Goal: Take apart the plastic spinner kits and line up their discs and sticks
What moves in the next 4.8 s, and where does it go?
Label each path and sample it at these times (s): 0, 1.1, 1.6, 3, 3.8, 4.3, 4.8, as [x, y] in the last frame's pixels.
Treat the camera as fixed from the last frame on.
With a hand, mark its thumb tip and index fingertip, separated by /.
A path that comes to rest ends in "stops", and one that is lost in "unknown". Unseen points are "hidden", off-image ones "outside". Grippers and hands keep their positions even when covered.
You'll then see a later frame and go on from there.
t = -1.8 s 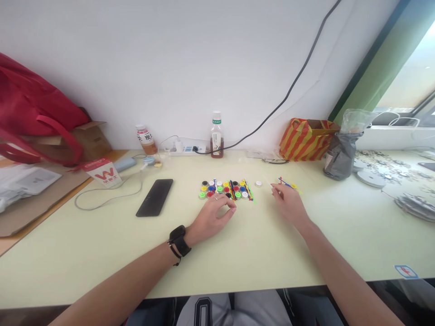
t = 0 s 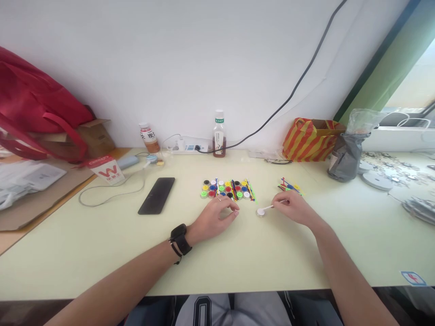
white plastic spinner: [261, 212] [239, 216] [240, 215] [240, 216] [238, 220] [236, 228] [229, 224]
green plastic spinner: hidden [287, 189] [287, 189] [287, 189] [261, 217] [245, 234] [245, 221]
black plastic spinner: hidden [290, 195] [290, 195] [290, 195] [290, 202] [261, 233] [252, 228]
red plastic spinner: hidden [285, 185] [285, 185] [285, 185] hidden hidden [239, 219]
blue plastic spinner: [289, 187] [289, 187] [289, 187] [289, 187] [263, 207] [243, 222] [241, 215]
yellow plastic spinner: [296, 187] [296, 187] [296, 187] [296, 187] [269, 206] [251, 219] [246, 213]
left hand: [237, 213]/[238, 214] [235, 212]/[239, 208] [238, 210]/[237, 208] [241, 222]/[248, 219] [241, 229]/[243, 221] [246, 256]/[251, 206] [245, 230]/[248, 209]
right hand: [275, 204]/[274, 211] [246, 217]/[247, 215] [246, 213]/[248, 212] [257, 199]/[262, 209] [288, 203]/[278, 195] [256, 235]/[242, 228] [251, 213]/[244, 206]

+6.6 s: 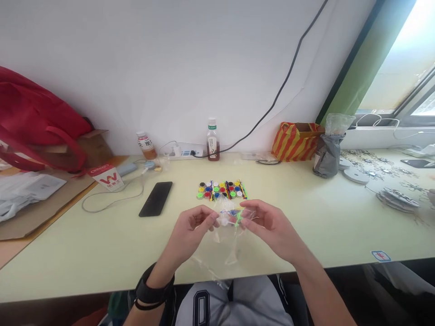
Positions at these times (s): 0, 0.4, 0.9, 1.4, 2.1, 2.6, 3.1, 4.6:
clear plastic bag: [226, 240] [229, 248] [233, 242] [233, 231] [224, 220] [226, 218] [230, 212] [210, 217]
left hand: [220, 214]/[219, 223] [219, 225]/[220, 223] [214, 216]/[216, 215] [205, 201]/[205, 211] [195, 195]/[199, 197] [201, 198]/[206, 201] [205, 202]/[212, 193] [211, 232]/[208, 195]
right hand: [244, 220]/[241, 207] [250, 212]/[247, 213] [238, 227]/[237, 232] [251, 218]/[249, 214] [251, 212]/[252, 199] [247, 208]/[249, 215] [252, 221]/[243, 210] [249, 219]/[238, 219]

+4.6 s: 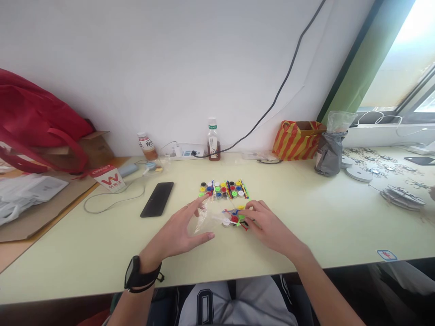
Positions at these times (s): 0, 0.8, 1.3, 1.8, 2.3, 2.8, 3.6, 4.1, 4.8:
green plastic spinner: [241, 218] [256, 197] [239, 222] [210, 237] [225, 238] [226, 241] [205, 210] [205, 200] [207, 194]
red plastic spinner: [234, 219] [234, 219] [234, 219] [234, 219] [234, 219] [234, 219] [234, 219] [237, 217] [221, 158]
clear plastic bag: [211, 217] [216, 227] [221, 234] [220, 234] [218, 238] [218, 243] [211, 208] [214, 194] [216, 186]
left hand: [212, 232]/[208, 195] [214, 247]/[218, 204] [216, 258]/[226, 212] [215, 258]/[230, 215] [214, 252]/[214, 224] [209, 253]/[213, 218] [210, 198]/[219, 198] [220, 190]/[221, 190] [222, 196]/[219, 180]
right hand: [250, 218]/[239, 219] [266, 203]/[265, 204] [255, 223]/[244, 225] [240, 247]/[236, 236] [241, 228]/[238, 231] [245, 235]/[240, 238] [240, 185]/[245, 191] [252, 222]/[251, 230] [232, 149]/[230, 152]

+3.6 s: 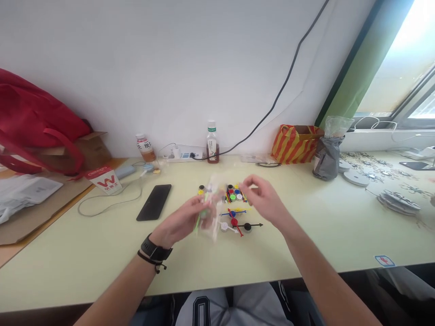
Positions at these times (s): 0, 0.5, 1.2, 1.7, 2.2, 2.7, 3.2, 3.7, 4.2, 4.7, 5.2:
green plastic spinner: [203, 215] [204, 204] [206, 198] [206, 198] [206, 199] [204, 195] [204, 197] [204, 195] [205, 196] [215, 207] [215, 207]
red plastic spinner: [234, 222] [236, 221] [221, 162] [226, 181] [222, 191] [217, 190] [215, 195] hidden hidden hidden [221, 208]
blue plastic spinner: [232, 214] [232, 214] [232, 214] [232, 214] [232, 214] [232, 214] [232, 214] [230, 216] [228, 214] [228, 208] [208, 160]
yellow plastic spinner: [239, 211] [239, 211] [239, 211] [239, 211] [239, 211] [239, 211] [239, 211] [237, 216] [236, 215] [235, 204] [216, 162]
clear plastic bag: [209, 213] [213, 198] [214, 190] [215, 190] [215, 190] [213, 187] [212, 190] [211, 190] [213, 190] stops
left hand: [209, 203]/[217, 202] [219, 193]/[220, 194] [221, 199]/[218, 183] [221, 199]/[217, 183] [221, 201]/[217, 183] [216, 197]/[217, 190] [218, 202]/[216, 193] [217, 202]/[215, 193] [215, 198]/[212, 191] [224, 216]/[223, 208] [224, 215]/[223, 207]
right hand: [240, 190]/[245, 195] [251, 227]/[250, 235] [232, 153]/[230, 156] [236, 169]/[232, 167] [222, 170]/[228, 178] [232, 178]/[231, 178] [244, 223]/[242, 210] [244, 220]/[239, 212] [244, 224]/[239, 215] [240, 210]/[240, 205] [218, 170]/[219, 168]

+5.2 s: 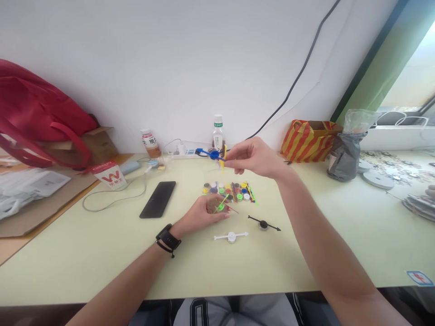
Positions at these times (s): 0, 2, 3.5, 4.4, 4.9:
green plastic spinner: [221, 206] hidden [231, 193] hidden hidden
red plastic spinner: [227, 208] hidden hidden [231, 214] [232, 218]
blue plastic spinner: [214, 155] [229, 160] [237, 183] [226, 209] [227, 212]
yellow plastic spinner: [224, 158] hidden [229, 191] [218, 207] [218, 211]
clear plastic bag: [220, 191] hidden [228, 184] [224, 196] [223, 203]
right hand: [225, 166]/[226, 165] [237, 151]/[237, 152] [230, 165]/[243, 177] [228, 178]/[232, 186] [227, 199]/[226, 192]

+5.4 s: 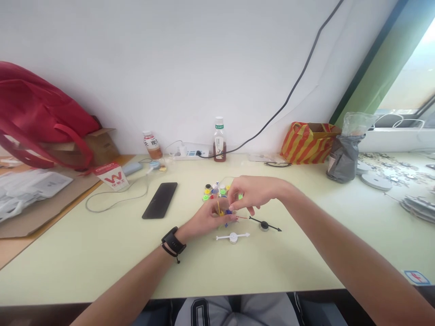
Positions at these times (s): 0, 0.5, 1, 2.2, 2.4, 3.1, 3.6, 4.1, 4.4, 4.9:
blue plastic spinner: [228, 212] [230, 212] [229, 212] hidden hidden [238, 208] [241, 211] stops
yellow plastic spinner: [221, 211] [221, 212] [222, 212] [221, 211] [222, 212] [223, 209] [227, 209] [228, 211] [232, 203] [232, 202]
clear plastic bag: [226, 200] [227, 200] [227, 201] [228, 205] [227, 210] [230, 202] [233, 205] stops
left hand: [239, 218]/[237, 217] [238, 217]/[235, 218] [239, 218]/[233, 219] [238, 216]/[236, 210] [237, 214]/[237, 208] [237, 220]/[236, 205] [239, 222]/[237, 209] [239, 221]/[235, 216] [238, 220]/[237, 209] [238, 219]/[235, 214]
right hand: [234, 212]/[237, 215] [229, 207]/[234, 212] [225, 209]/[236, 216] [219, 186]/[239, 192] [211, 201]/[235, 203] [240, 204]/[242, 202] [231, 198]/[234, 200] [234, 214]/[230, 215] [240, 192]/[232, 200] [237, 191]/[237, 196]

